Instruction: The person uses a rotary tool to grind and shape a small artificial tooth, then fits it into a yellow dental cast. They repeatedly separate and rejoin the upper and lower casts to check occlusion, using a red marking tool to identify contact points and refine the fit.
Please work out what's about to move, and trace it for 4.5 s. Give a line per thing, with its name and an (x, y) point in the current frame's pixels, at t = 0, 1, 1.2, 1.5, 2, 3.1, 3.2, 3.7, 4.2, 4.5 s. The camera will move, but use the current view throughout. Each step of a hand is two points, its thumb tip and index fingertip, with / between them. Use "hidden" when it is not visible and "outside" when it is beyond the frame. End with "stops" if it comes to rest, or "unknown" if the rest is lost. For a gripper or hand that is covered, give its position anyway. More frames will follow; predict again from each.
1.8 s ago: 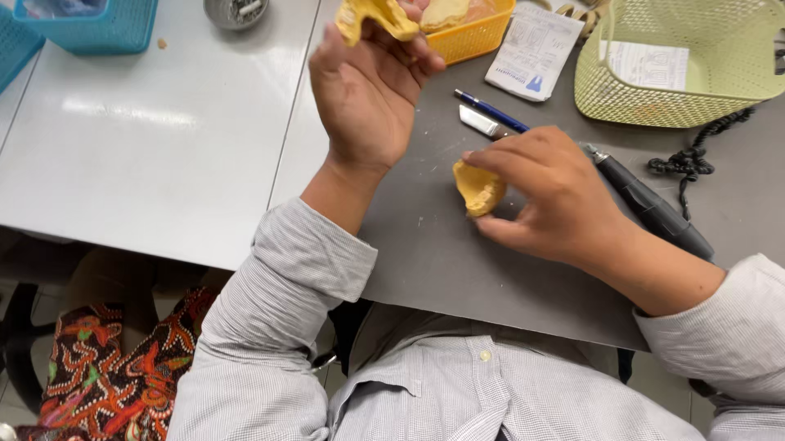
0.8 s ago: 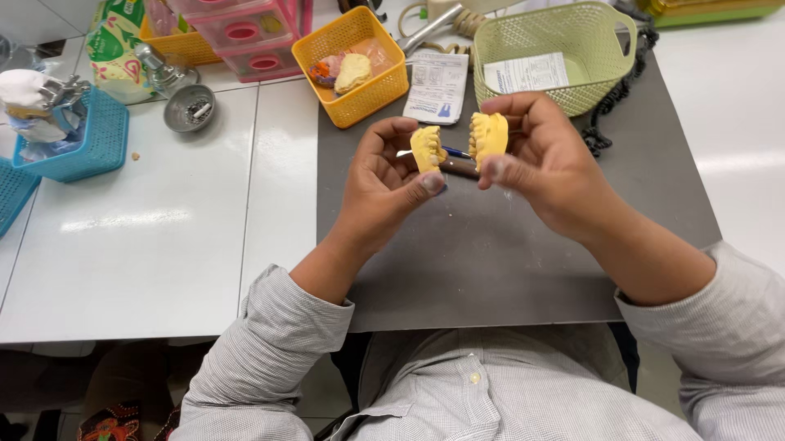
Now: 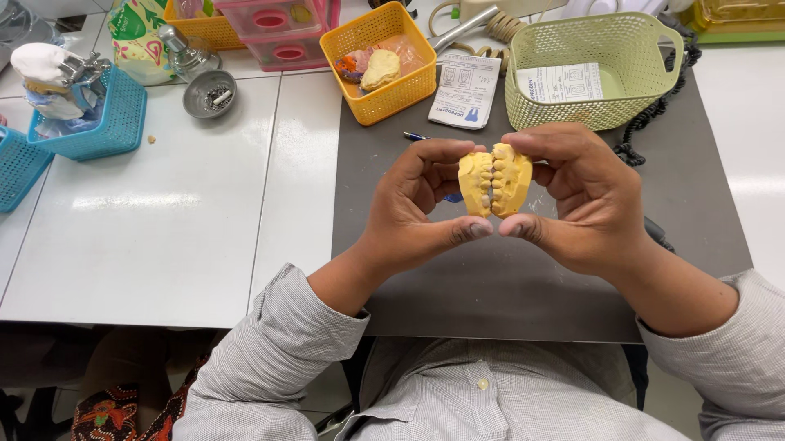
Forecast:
yellow dental cast with artificial teeth: (475, 184) (476, 183) (477, 186) (477, 184) (475, 188) (483, 205) (486, 205) (479, 190) (481, 187) (494, 195)
plain yellow dental cast: (512, 180) (508, 181) (509, 181) (510, 179) (509, 190) (520, 205) (522, 206) (514, 192) (513, 184) (509, 171)
left hand: (482, 230)/(467, 154) (482, 231)/(469, 151) (483, 232)/(469, 159) (482, 234)/(469, 152) (482, 240)/(468, 158) (489, 263)/(474, 170) (488, 262)/(474, 168) (484, 242)/(472, 153) (494, 240)/(461, 157) (505, 225)/(473, 174)
right hand: (509, 232)/(516, 142) (512, 233)/(512, 143) (509, 231)/(508, 144) (508, 232)/(514, 144) (506, 242)/(515, 154) (507, 260)/(531, 184) (507, 259)/(531, 180) (505, 244)/(522, 163) (502, 232)/(519, 151) (507, 223)/(516, 151)

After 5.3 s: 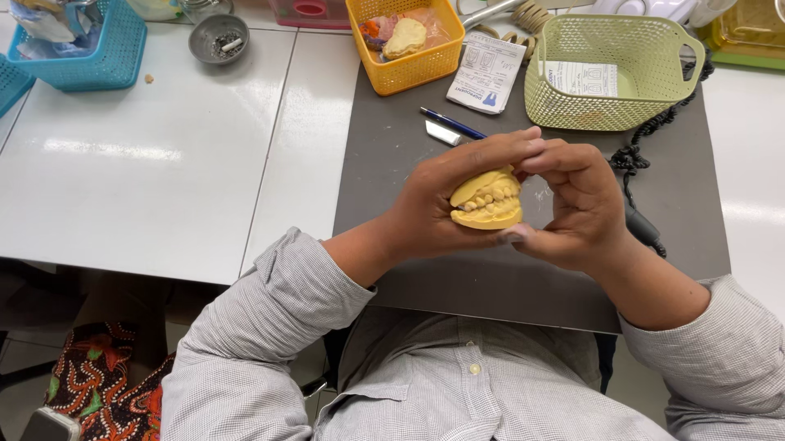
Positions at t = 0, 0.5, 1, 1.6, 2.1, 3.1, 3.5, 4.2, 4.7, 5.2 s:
yellow dental cast with artificial teeth: (488, 216) (477, 190) (532, 173) (569, 155) (553, 135) (561, 155) (565, 190) (554, 176) (554, 168) (545, 188)
plain yellow dental cast: (483, 186) (464, 165) (514, 147) (544, 143) (527, 125) (536, 147) (553, 160) (559, 149) (558, 139) (541, 159)
left hand: (517, 241)/(527, 151) (518, 199)/(502, 146) (506, 167)/(535, 106) (560, 178)/(580, 113) (532, 155)/(535, 82) (553, 188)/(562, 111) (559, 227)/(577, 162) (531, 191)/(572, 125) (529, 184)/(571, 116) (529, 206)/(535, 148)
right hand: (510, 234)/(536, 167) (494, 194)/(513, 174) (536, 168)/(559, 143) (566, 151)/(592, 135) (536, 182)/(567, 115) (535, 193)/(585, 154) (578, 206)/(613, 150) (539, 193)/(576, 136) (546, 190)/(578, 126) (555, 209)/(561, 146)

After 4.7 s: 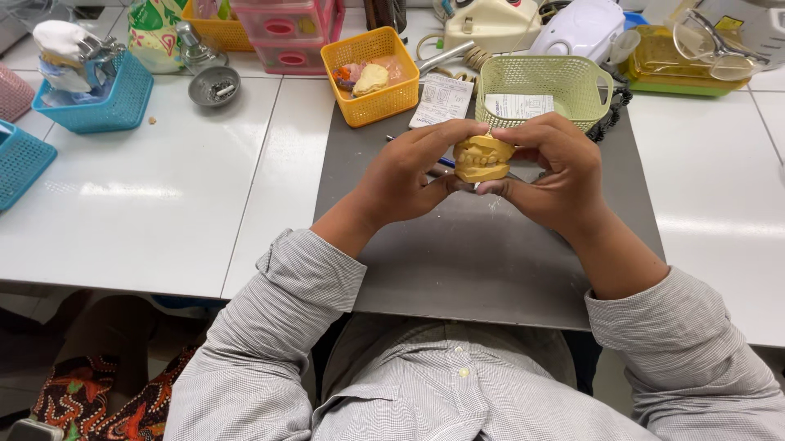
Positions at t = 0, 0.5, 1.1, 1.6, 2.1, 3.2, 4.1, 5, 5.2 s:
yellow dental cast with artificial teeth: (482, 172) (477, 188) (471, 195) (482, 189) (484, 188) (413, 179) (419, 196) (416, 204) (416, 205)
plain yellow dental cast: (482, 147) (471, 164) (481, 165) (477, 162) (476, 163) (403, 163) (420, 184) stops
red and blue articulating paper strip: hidden (430, 190) hidden hidden hidden (433, 190) (452, 197) (429, 210) (427, 206)
left hand: (467, 187)/(484, 127) (467, 206)/(465, 156) (457, 145)/(480, 187) (445, 134)/(470, 197) (452, 137)/(471, 198) (407, 195)/(398, 159) (422, 203)/(418, 182) (424, 191)/(409, 184) (423, 193)/(409, 185)
right hand: (478, 190)/(495, 135) (484, 205)/(486, 153) (477, 196)/(483, 141) (476, 193)/(484, 143) (475, 198)/(486, 143) (433, 198)/(445, 186) (469, 208)/(473, 203) (442, 222)/(457, 219) (436, 219)/(451, 219)

